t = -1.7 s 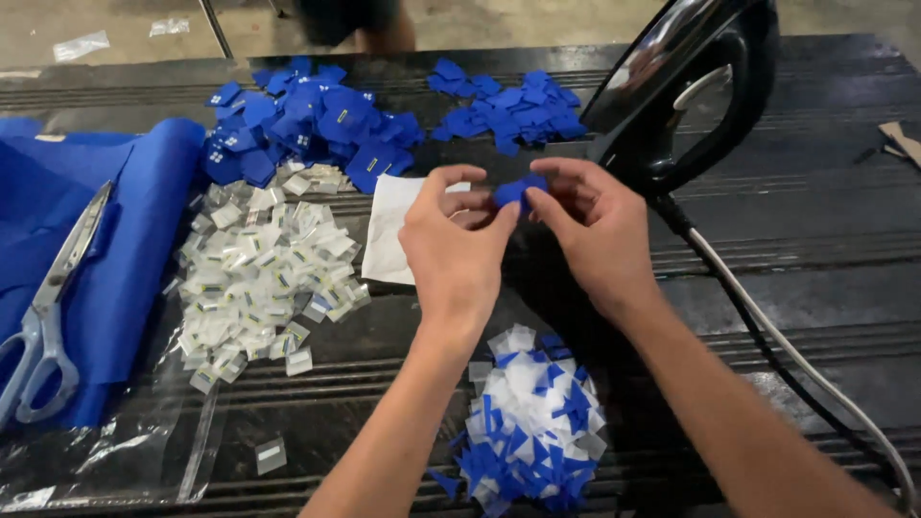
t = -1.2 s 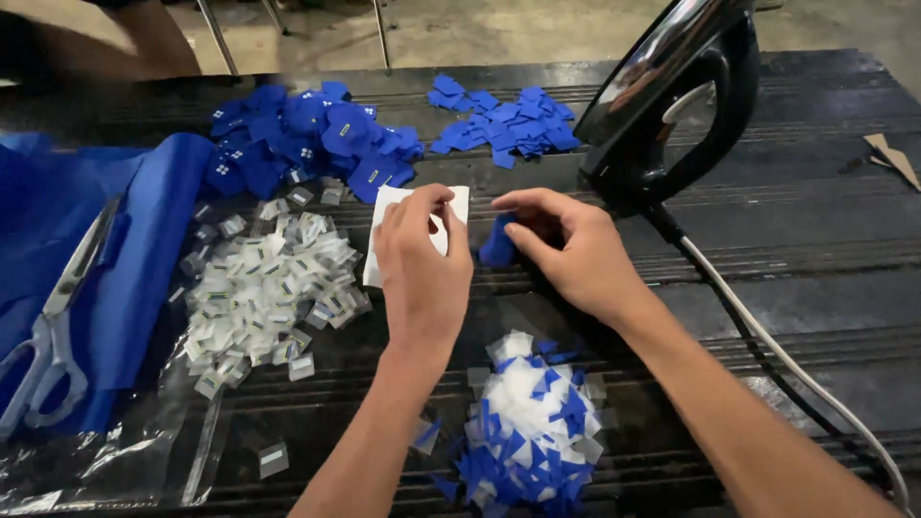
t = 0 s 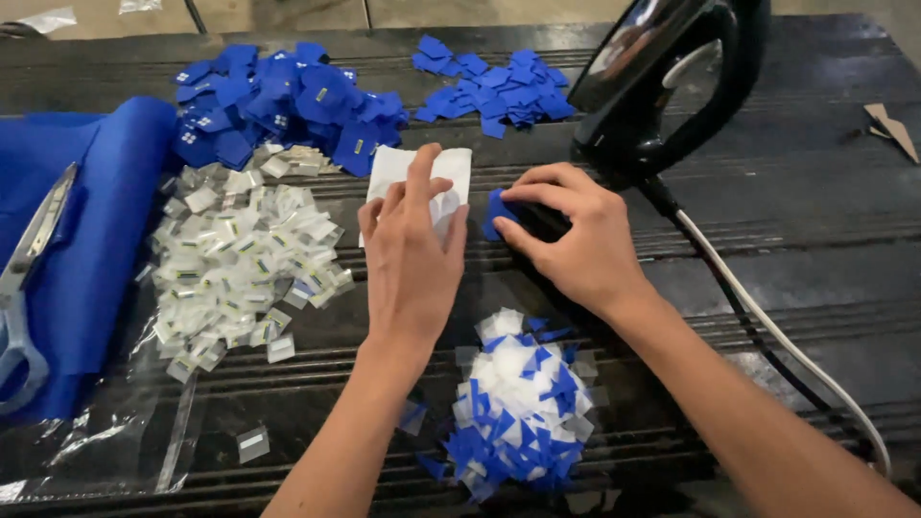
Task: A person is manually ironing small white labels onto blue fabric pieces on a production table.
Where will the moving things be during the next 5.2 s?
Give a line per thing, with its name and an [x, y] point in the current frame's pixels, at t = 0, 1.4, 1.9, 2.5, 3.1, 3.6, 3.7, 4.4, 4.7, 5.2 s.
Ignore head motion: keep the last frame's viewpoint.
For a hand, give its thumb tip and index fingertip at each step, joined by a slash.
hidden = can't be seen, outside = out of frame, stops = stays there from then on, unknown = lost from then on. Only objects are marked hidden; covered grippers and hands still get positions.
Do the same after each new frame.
white pressing cloth: [417, 197] [400, 189] stops
small translucent label: hidden hidden hidden hidden [490, 183] [502, 184] [503, 185] [509, 188] stops
left hand: [456, 210]/[438, 152] [386, 215]/[393, 176] [324, 235]/[320, 214] [303, 218]/[309, 207] [481, 172]/[484, 153] [496, 186]/[501, 171] [496, 187]/[505, 171] [493, 179]/[489, 163] [494, 189]/[492, 172] [477, 187]/[487, 175]
right hand: [497, 218]/[502, 198] [498, 201]/[502, 189] [502, 198]/[505, 188] [508, 196]/[505, 186] [499, 193]/[505, 165] [489, 205]/[503, 191] [492, 206]/[505, 191] [506, 200]/[518, 175] stops

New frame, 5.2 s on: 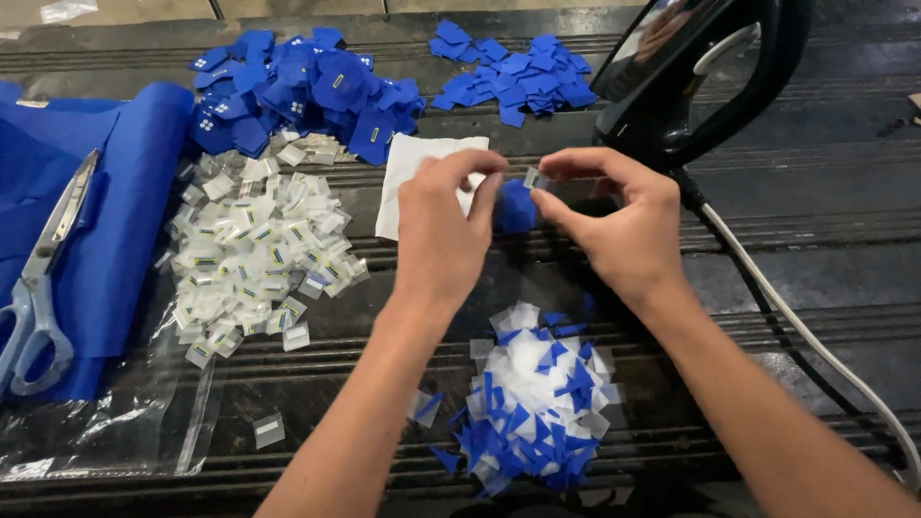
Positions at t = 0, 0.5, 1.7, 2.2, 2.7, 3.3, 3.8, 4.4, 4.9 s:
small translucent label: [535, 178] [522, 201] stops
left hand: [496, 178]/[506, 165] [512, 225]/[509, 193] stops
right hand: [524, 191]/[539, 161] [516, 218]/[523, 162] [515, 218]/[522, 168] stops

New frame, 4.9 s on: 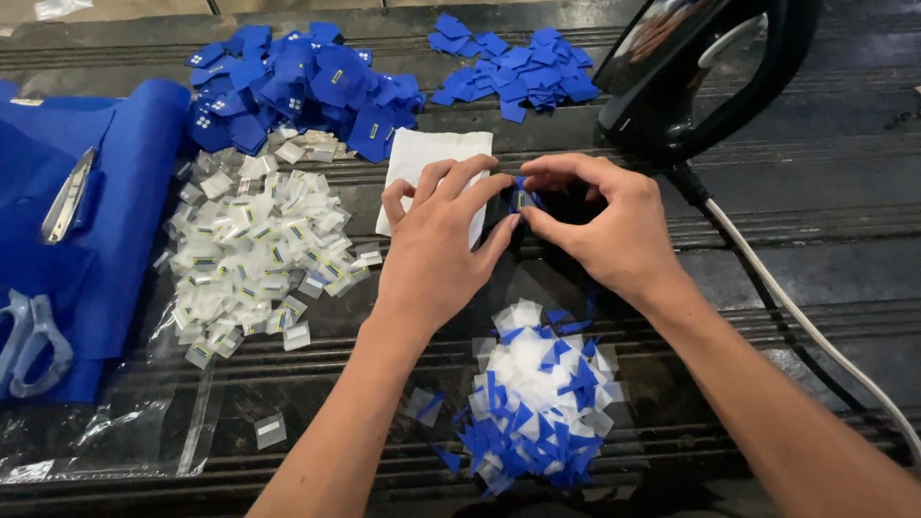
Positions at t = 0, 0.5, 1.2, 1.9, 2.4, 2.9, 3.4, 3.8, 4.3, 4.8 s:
white pressing cloth: [435, 183] [435, 183] [435, 183] [435, 183] [435, 183] [436, 185] [482, 170] [515, 197] [531, 191] [531, 198]
left hand: [512, 219]/[511, 185] [513, 220]/[511, 187] [513, 220]/[509, 187] [512, 221]/[510, 184] [514, 218]/[502, 174] [482, 215]/[465, 185] [509, 187]/[505, 179] [494, 171]/[494, 156] [467, 184]/[471, 142] [498, 209]/[494, 192]
right hand: [516, 213]/[522, 166] [515, 212]/[523, 167] [519, 213]/[527, 165] [517, 216]/[528, 168] [516, 215]/[526, 165] [527, 203]/[534, 163] [548, 155]/[516, 137] [553, 161]/[548, 155] [557, 165]/[565, 144] [552, 179]/[555, 156]

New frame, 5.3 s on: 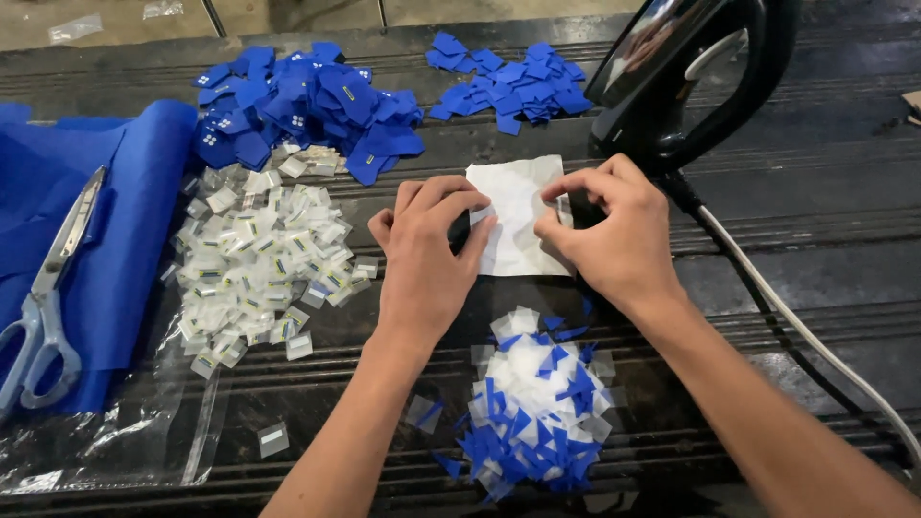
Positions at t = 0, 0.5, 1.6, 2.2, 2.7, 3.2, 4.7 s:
black electric iron: [692, 75] [692, 75] [699, 37] [662, 56] [661, 199] [675, 201] [666, 208]
left hand: [488, 221]/[490, 207] [503, 231]/[501, 205] [508, 240]/[495, 209] stops
right hand: [548, 210]/[547, 194] [543, 212]/[546, 195] [708, 68]/[729, 83] outside/[726, 23] [654, 87]/[691, 137] [627, 123]/[676, 163] [622, 132]/[668, 170]

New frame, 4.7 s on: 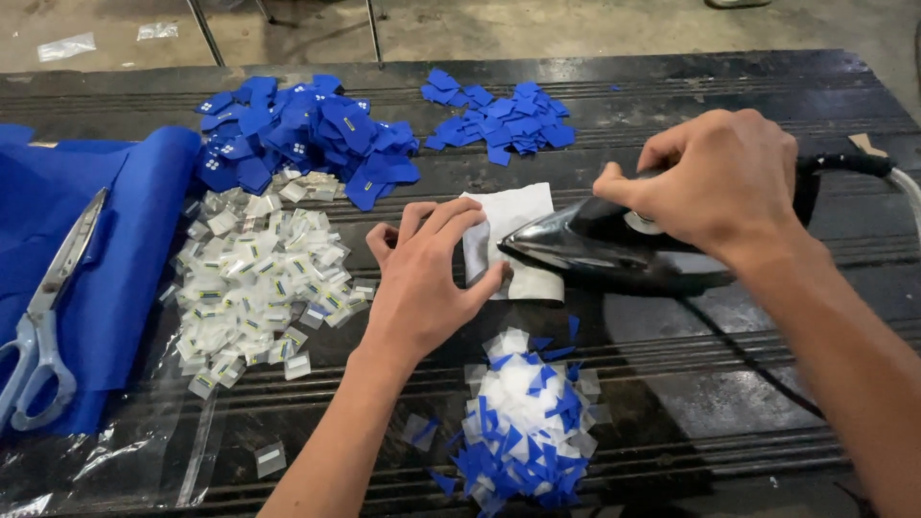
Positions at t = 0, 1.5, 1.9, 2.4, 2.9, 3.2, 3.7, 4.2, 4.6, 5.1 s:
small blue fabric piece: hidden hidden hidden hidden [511, 249] [509, 241] [512, 236] [517, 232] [512, 215] [509, 218]
white pressing cloth: [512, 243] [512, 243] [514, 245] [511, 247] [506, 214] [497, 200] [426, 236] stops
small translucent label: hidden hidden hidden hidden [511, 240] [510, 237] [515, 232] [522, 224] stops
black electric iron: [645, 237] [692, 93] [684, 122] stops
left hand: [500, 266]/[484, 224] [504, 268]/[485, 223] [521, 287]/[511, 222] [517, 299]/[511, 240] [488, 236]/[491, 243] [478, 226]/[487, 232] [448, 226]/[437, 251] [466, 231]/[475, 206] [487, 217]/[471, 190] [499, 225]/[491, 209]
right hand: [605, 168]/[646, 203] [706, 140]/[733, 159] [732, 160]/[800, 160] [586, 225]/[590, 198] [548, 242]/[539, 245] [514, 255]/[515, 245] [513, 251]/[516, 233] [517, 237]/[510, 208] [507, 221]/[503, 185] [509, 228]/[505, 202]

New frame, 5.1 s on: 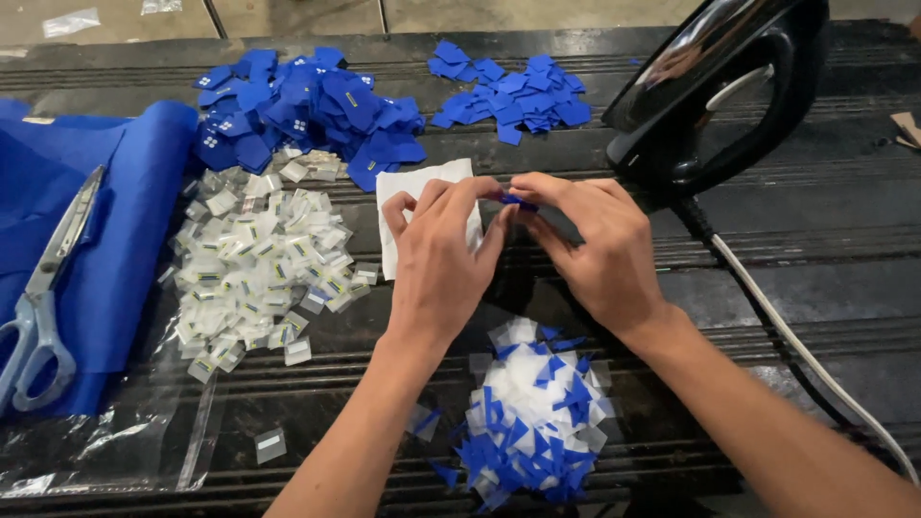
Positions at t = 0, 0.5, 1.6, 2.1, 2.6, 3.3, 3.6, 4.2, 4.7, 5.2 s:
small blue fabric piece: [518, 201] [521, 199] [512, 193] [509, 196] [504, 210] [512, 207] [502, 218] [505, 222] [506, 221] [511, 234]
white pressing cloth: [426, 214] [426, 214] [426, 214] [426, 214] [426, 214] [426, 214] [429, 219] [444, 218] [445, 197] [463, 201]
small translucent label: [528, 203] [526, 200] [510, 198] [507, 201] [506, 210] [515, 204] [502, 215] [505, 219] [505, 216] hidden
left hand: [507, 209]/[499, 191] [500, 215]/[509, 204] [496, 213]/[508, 196] [496, 213]/[509, 191] [489, 196]/[509, 211] [467, 187]/[482, 174] [449, 216]/[456, 192] [502, 239]/[472, 194] [478, 222]/[477, 190] [502, 237]/[496, 206]
right hand: [517, 212]/[514, 184] [520, 216]/[520, 181] [519, 210]/[516, 192] [518, 207]/[512, 186] [516, 212]/[507, 191] [521, 202]/[516, 183] [515, 213]/[512, 206] [515, 218]/[513, 210] [511, 223]/[515, 206] [512, 213]/[515, 198]

